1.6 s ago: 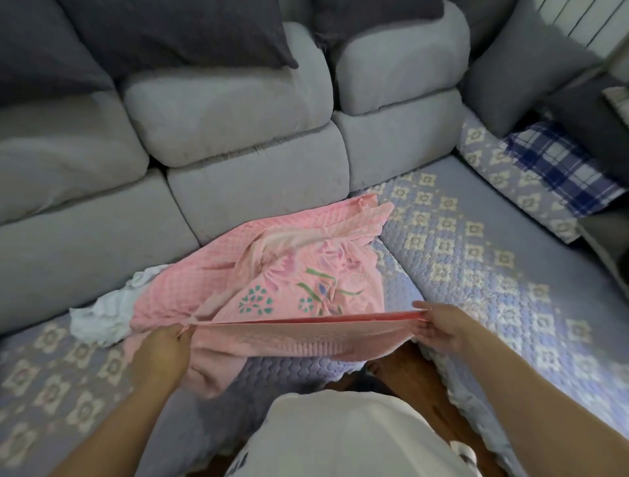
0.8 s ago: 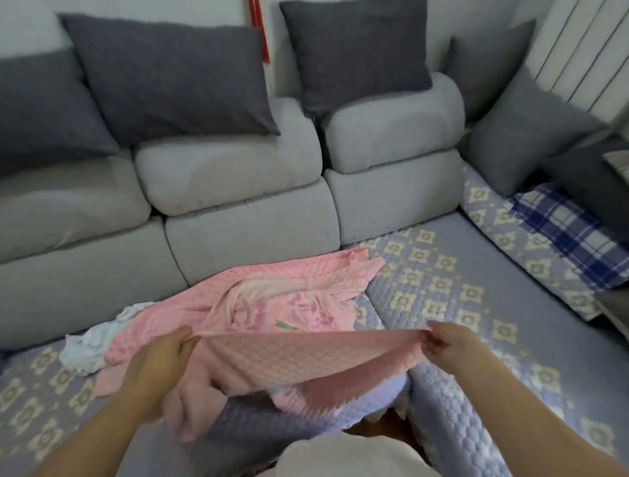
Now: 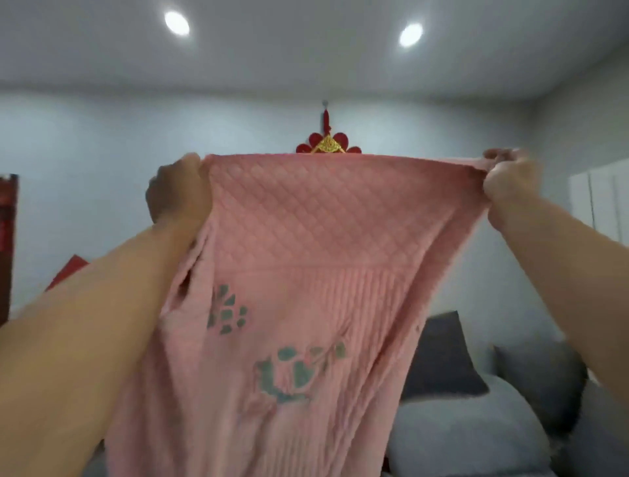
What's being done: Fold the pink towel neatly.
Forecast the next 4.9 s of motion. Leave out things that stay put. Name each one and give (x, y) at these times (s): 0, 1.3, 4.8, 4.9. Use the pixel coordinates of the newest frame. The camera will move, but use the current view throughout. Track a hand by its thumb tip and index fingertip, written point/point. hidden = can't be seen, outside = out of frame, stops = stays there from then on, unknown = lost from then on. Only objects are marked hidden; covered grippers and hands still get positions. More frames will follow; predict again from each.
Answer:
pink floral towel: (295, 315) (369, 272) outside outside
left hand: (206, 162)/(198, 180) (291, 165)/(286, 174) outside outside
right hand: (487, 171)/(479, 163) (493, 166)/(494, 157) outside outside

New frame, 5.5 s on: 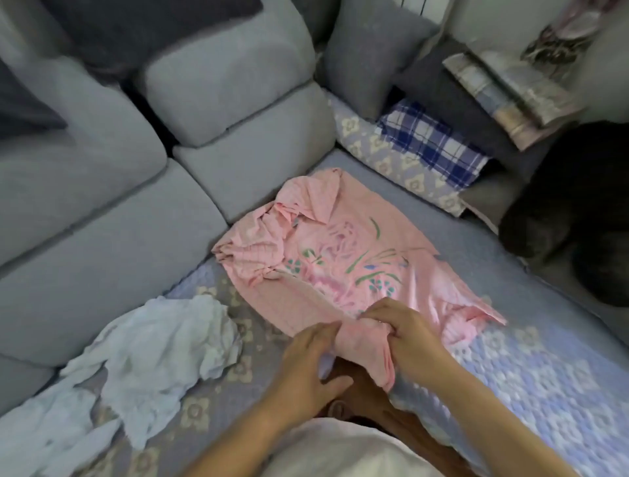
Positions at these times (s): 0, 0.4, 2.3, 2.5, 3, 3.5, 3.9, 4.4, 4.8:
pink floral towel: (339, 266) (325, 263) (427, 303) (449, 302) (450, 313) (530, 340) (523, 353) (477, 332) (423, 284)
left hand: (353, 376)/(342, 319) (339, 339)/(356, 319) (449, 473)/(459, 454) (475, 474)/(489, 465) outside outside (533, 469)/(523, 459) (418, 360)/(391, 329) (286, 287)/(285, 282)
right hand: (384, 334)/(357, 324) (385, 337)/(370, 340) (614, 307)/(608, 307) (578, 350)/(579, 355) (512, 356)/(509, 369) outside (583, 433)/(578, 420) (421, 336)/(421, 333) (353, 272)/(345, 266)

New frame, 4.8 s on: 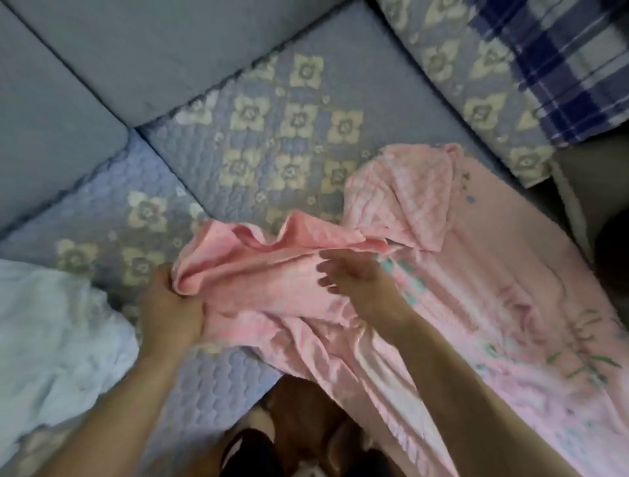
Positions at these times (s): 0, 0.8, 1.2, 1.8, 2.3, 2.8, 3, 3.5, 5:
pink floral towel: (452, 315) (390, 252) (363, 205) (336, 209) (323, 249) (324, 256) (321, 258) (252, 199) (279, 300)
crumpled white cloth: (54, 349) (54, 349) (54, 349) (54, 349) (54, 349) outside outside stops
left hand: (197, 292)/(195, 279) (192, 247)/(182, 233) (197, 238)/(179, 233) (175, 242)/(164, 228) (119, 379)/(111, 392) (23, 383)/outside (112, 362)/(96, 373) (109, 361)/(112, 383) (57, 365)/(76, 366)
right hand: (335, 284)/(322, 267) (425, 22)/(422, 27) (345, 119)/(343, 104) (258, 215)/(256, 206) (238, 379)/(242, 336) (221, 343)/(218, 328) (179, 300)/(177, 281) (69, 305)/(28, 295) (74, 385)/(74, 356)

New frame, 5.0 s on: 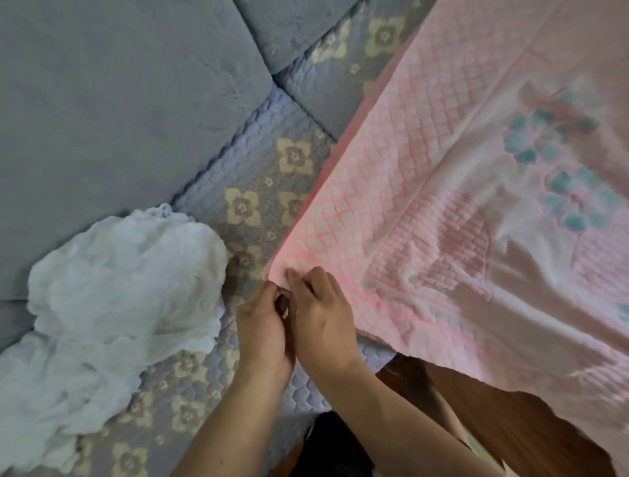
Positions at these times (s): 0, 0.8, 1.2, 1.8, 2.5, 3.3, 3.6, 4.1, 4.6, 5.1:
pink floral towel: (491, 216) outside outside (577, 292) (524, 280) (569, 309) (570, 309) (521, 296) (543, 300) (618, 328)
left hand: (288, 279)/(298, 282) (284, 224)/(283, 217) (241, 229)/(244, 222) (233, 245)/(246, 242) (233, 230)/(248, 233) (221, 253)/(232, 240) (222, 254)/(230, 243) (215, 234)/(224, 236) (215, 235)/(220, 227) (418, 340)/(434, 342)
right hand: (298, 299)/(295, 274) (525, 384)/(506, 390) (501, 403)/(499, 396) (528, 402)/(497, 397) (516, 409)/(489, 388) (522, 474)/(514, 473) outside/(493, 468) (491, 397)/(453, 372) (495, 439)/(486, 438) (537, 464)/(534, 457)

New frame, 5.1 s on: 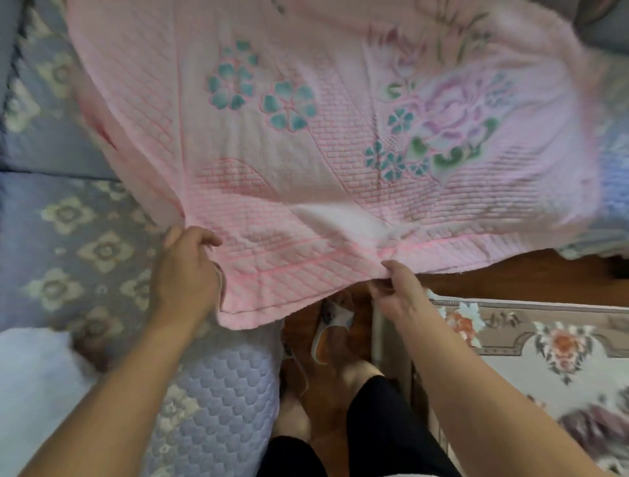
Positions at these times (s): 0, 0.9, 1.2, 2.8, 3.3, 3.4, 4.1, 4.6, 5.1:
pink floral towel: (344, 148) (427, 121) (455, 122) hidden hidden hidden (565, 73) outside outside
left hand: (197, 251)/(218, 244) (333, 259)/(324, 247) (361, 257)/(354, 254) unknown
right hand: (378, 263)/(376, 261) (513, 227)/(497, 227) (574, 255)/(564, 250) unknown

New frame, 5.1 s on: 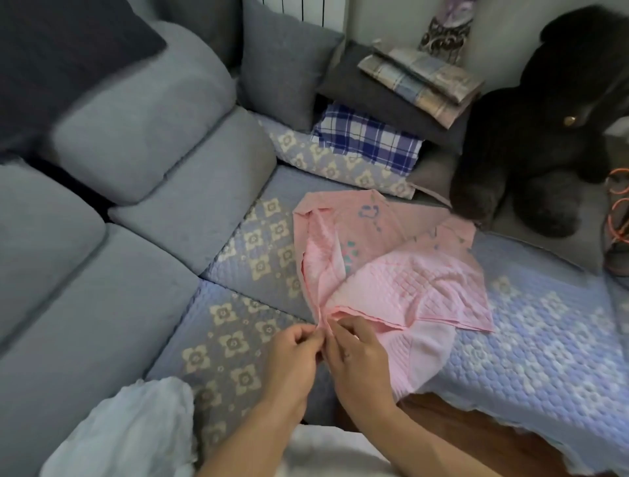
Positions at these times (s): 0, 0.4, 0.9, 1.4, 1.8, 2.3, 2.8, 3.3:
pink floral towel: (388, 280) (378, 285) (395, 281) (460, 291) (480, 301) (448, 262) (441, 260) (412, 242)
left hand: (327, 326)/(334, 331) (320, 339)/(333, 343) (347, 323)/(353, 322) (465, 260)/(473, 260) (490, 229)/(505, 231) (459, 121)/(462, 115) (423, 88)/(434, 78) (458, 47)/(489, 26)
right hand: (326, 331)/(323, 324) (326, 337)/(322, 334) (359, 342)/(362, 327) (396, 389)/(418, 365) (452, 356)/(442, 350) (495, 383)/(495, 385) (378, 356)/(384, 348) (318, 348)/(332, 338)

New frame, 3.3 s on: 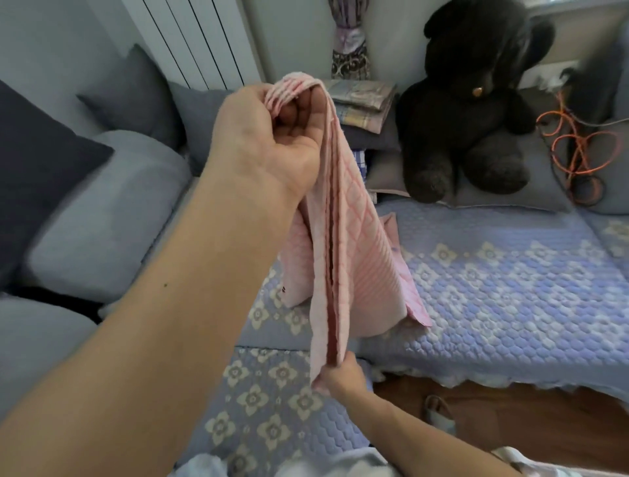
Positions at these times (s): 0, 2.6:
pink floral towel: (349, 246) (286, 300)
left hand: (288, 96)/(284, 84) (152, 414)/(161, 400)
right hand: (318, 372)/(332, 358) (456, 255)/(452, 236)

